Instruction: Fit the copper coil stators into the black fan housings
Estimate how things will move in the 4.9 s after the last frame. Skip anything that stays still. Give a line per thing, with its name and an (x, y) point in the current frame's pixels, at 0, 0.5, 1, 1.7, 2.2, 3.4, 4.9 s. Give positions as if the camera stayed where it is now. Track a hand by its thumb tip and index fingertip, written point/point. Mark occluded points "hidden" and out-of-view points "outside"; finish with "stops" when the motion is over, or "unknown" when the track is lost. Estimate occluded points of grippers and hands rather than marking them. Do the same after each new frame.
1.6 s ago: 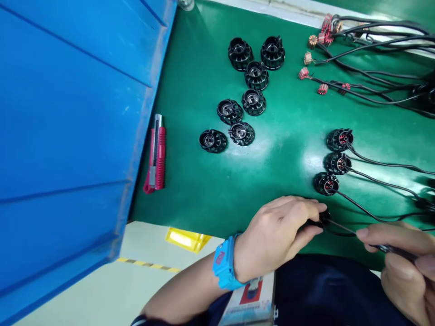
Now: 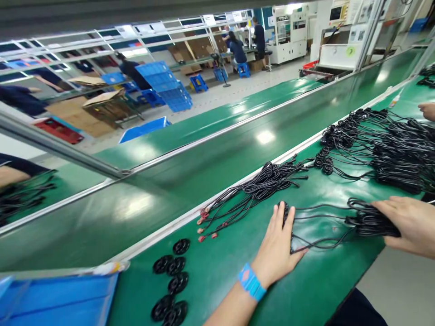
black fan housing with attached cable: (291, 246) (310, 226) (311, 229) (326, 166) hidden hidden hidden
black fan housing with attached cable: (291, 235) (309, 211) (306, 212) hidden hidden hidden hidden
black fan housing with attached cable: (288, 219) (310, 195) (306, 195) hidden hidden hidden hidden
black fan housing with attached cable: (285, 209) (310, 179) hidden hidden hidden hidden hidden
left hand: (306, 251)/(295, 208) (308, 181)/(309, 172) (326, 218)/(309, 170) (325, 175)/(314, 146) (267, 226)/(243, 194) (225, 245)/(229, 243) (208, 247)/(209, 245)
right hand: (385, 228)/(373, 211) (400, 210)/(396, 189) (388, 194)/(386, 172) (383, 159)/(388, 143) (305, 198)/(291, 169) (284, 176)/(278, 168) (281, 214)/(271, 192)

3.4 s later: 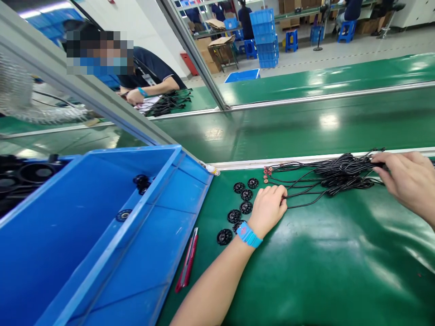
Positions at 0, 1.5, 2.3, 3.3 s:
red coil stator with black cable: hidden (329, 209) (328, 212) (335, 226)
left hand: (282, 199)/(285, 200) (273, 192)/(273, 191) (267, 175)/(267, 178) (288, 219)/(285, 218)
right hand: (377, 173)/(371, 161) (347, 208)/(343, 180) (348, 197)/(341, 181) (368, 225)/(354, 201)

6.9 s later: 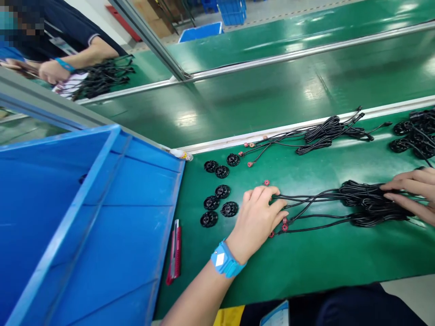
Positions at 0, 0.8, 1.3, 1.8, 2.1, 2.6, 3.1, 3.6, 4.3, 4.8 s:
copper coil stator with black cable: (333, 192) (337, 188) (331, 167) (331, 167) (331, 167) (331, 167) (332, 166) (332, 167) (329, 163) (329, 164)
red coil stator with black cable: hidden hidden (332, 197) (333, 200) (333, 198) (335, 197) (335, 189) (338, 194) (330, 170) (336, 176)
copper coil stator with black cable: hidden hidden hidden hidden hidden (335, 190) (337, 198) (339, 187) (327, 176) (335, 186)
left hand: (282, 210)/(282, 208) (272, 185)/(270, 189) (291, 229)/(281, 219) (289, 220)/(289, 224) (276, 202)/(276, 197) (275, 195)/(278, 197) (275, 199)/(272, 202) (275, 200)/(271, 202) (276, 194)/(274, 196) (274, 196)/(273, 199)

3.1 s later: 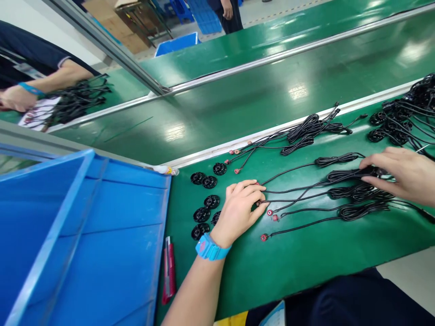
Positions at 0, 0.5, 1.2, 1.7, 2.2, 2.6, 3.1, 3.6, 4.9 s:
red coil stator with black cable: (323, 185) (326, 190) (316, 167) (322, 172) (316, 167) stops
copper coil stator with black cable: (325, 193) (326, 182) (313, 173) (321, 181) (320, 179) (329, 193) (328, 189) stops
red coil stator with black cable: (333, 209) (333, 209) (333, 209) (333, 209) (333, 209) (333, 209) (334, 207) (331, 207) (321, 231)
red coil stator with black cable: (336, 217) (336, 217) (336, 217) (336, 217) (336, 217) (336, 217) (338, 219) (335, 215) (323, 250)
left hand: (266, 202)/(263, 205) (266, 203)/(263, 206) (266, 198)/(265, 199) (265, 199)/(264, 202) (273, 205)/(265, 197) (270, 214)/(265, 216) (268, 225)/(269, 226) (277, 231)/(268, 217) (235, 194)/(229, 173)
right hand: (365, 178)/(361, 168) (362, 183)/(360, 180) (349, 150)/(350, 146) (363, 171)/(355, 167) (354, 172)/(349, 166) (372, 195)/(364, 185) (381, 214)/(374, 204) (356, 206)/(346, 161) (329, 211)/(315, 193)

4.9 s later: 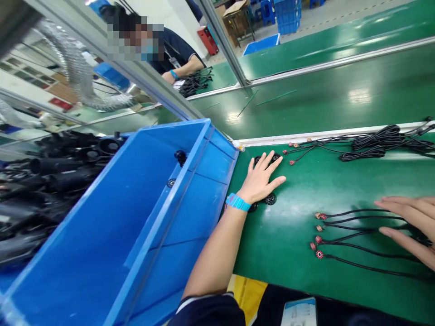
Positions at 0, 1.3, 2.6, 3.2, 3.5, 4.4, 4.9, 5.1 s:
thin metal pick tool with black handle: hidden (369, 214) (372, 225) (379, 217) (379, 218) (378, 226) (390, 210) (398, 192)
round black fan housing: (275, 158) (301, 180) stops
round black fan housing: (257, 161) (275, 176) stops
copper coil stator with black cable: (370, 210) (345, 221) (346, 228) (345, 225) (344, 225) (342, 223) (370, 219) (412, 205)
left hand: (285, 179)/(283, 159) (335, 213)/(330, 208) (338, 215)/(332, 208) (339, 217)/(332, 203) (339, 216)/(333, 204) (340, 215)/(333, 214) (315, 200)/(315, 185) (304, 190)/(307, 179)
right hand: (386, 231)/(374, 206) (348, 218)/(345, 207) (342, 219)/(342, 215) (353, 217)/(341, 208) (352, 218)/(343, 215) (352, 219)/(340, 206) (367, 212)/(362, 209) (398, 192)/(392, 198)

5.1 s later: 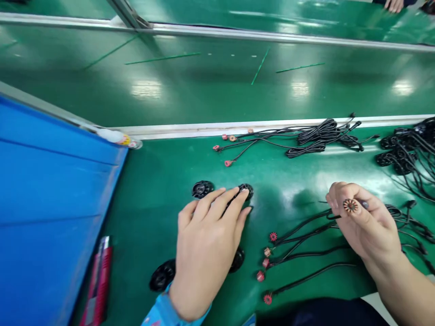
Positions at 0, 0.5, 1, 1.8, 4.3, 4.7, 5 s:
thin metal pick tool with black handle: (347, 204) (332, 204) (340, 202) (335, 207) hidden (343, 230) (308, 234)
round black fan housing: (245, 192) (267, 214) (276, 223) (280, 227) (271, 203) stops
copper coil stator with black cable: (351, 206) (370, 191) (283, 227) (279, 231) (303, 210) stops
red coil stator with black cable: (316, 217) (316, 217) (316, 217) (316, 217) (316, 217) (303, 221) (286, 240)
left hand: (247, 208)/(250, 192) (265, 220)/(272, 215) (272, 232)/(276, 214) (281, 239)/(277, 223) (264, 228)/(277, 225) (269, 237)/(274, 231) (281, 247)/(279, 237)
right hand: (348, 205)/(341, 211) (365, 195)/(363, 204) (293, 229)/(293, 228) (290, 234)/(287, 228) unknown

